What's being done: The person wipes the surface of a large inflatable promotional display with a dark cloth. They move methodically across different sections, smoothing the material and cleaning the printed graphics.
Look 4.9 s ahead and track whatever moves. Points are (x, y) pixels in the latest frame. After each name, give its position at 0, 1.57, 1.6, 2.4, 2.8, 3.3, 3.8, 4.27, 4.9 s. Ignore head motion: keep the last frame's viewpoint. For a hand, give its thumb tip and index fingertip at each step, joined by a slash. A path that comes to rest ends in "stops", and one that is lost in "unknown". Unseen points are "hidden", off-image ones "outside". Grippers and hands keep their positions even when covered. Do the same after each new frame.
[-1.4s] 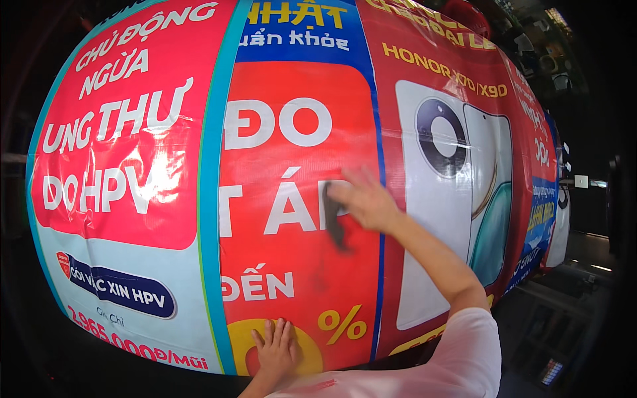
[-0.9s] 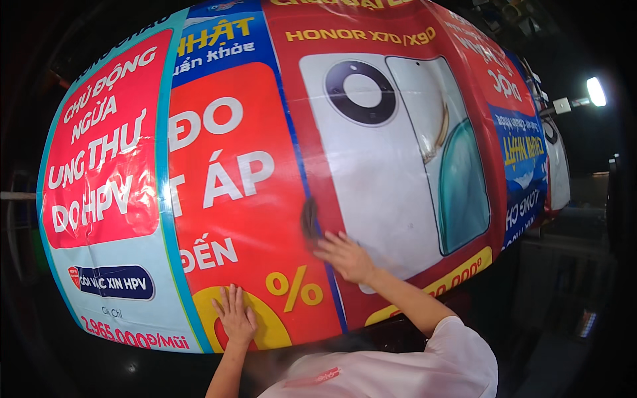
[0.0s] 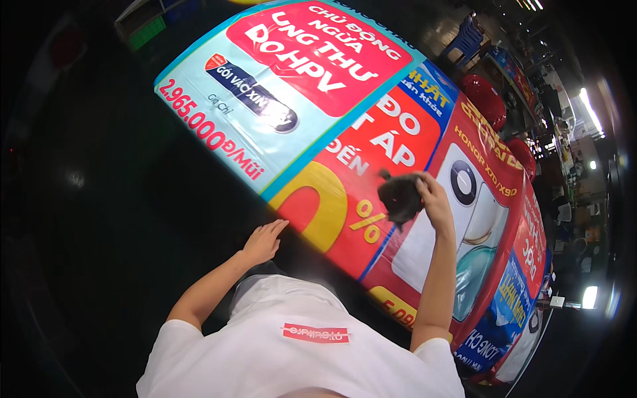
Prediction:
dark cleaning cloth: (400, 197) (322, 75) (305, 78) (170, 103) (180, 87) (215, 47) (237, 43) (225, 82) (185, 138)
left hand: (279, 240)/(288, 220) (222, 156)/(218, 134) (223, 156)/(219, 135) (187, 143)/(187, 127) (178, 132)/(184, 121) (202, 47)/(202, 51) (194, 53)/(195, 57) (208, 51)/(215, 43) (239, 67)/(248, 61)
right hand: (418, 186)/(414, 180) (310, 85)/(318, 75) (296, 97)/(301, 85) (182, 100)/(176, 96) (191, 95)/(185, 89) (211, 55)/(209, 48) (230, 55)/(232, 49) (227, 69)/(229, 74) (204, 135)/(199, 132)

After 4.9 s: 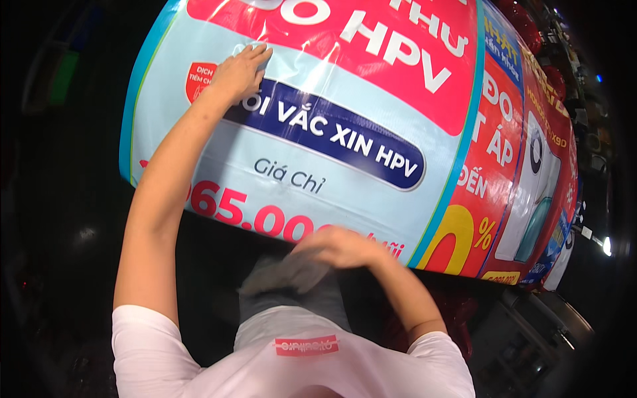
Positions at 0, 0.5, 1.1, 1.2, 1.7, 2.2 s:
dark cleaning cloth: (291, 273) (260, 238) (281, 192) (350, 199) (431, 227) (314, 126)
left hand: (258, 69)/(268, 49) (253, 70)/(266, 47) (248, 62)/(260, 39) (257, 81)/(269, 53) (202, 268)/(194, 250) (188, 324)/(189, 321)
right hand: (317, 254)/(299, 246) (278, 231)/(274, 210) (300, 207)/(306, 184) (367, 213)/(378, 197) (437, 226)/(447, 218) (298, 146)/(318, 128)

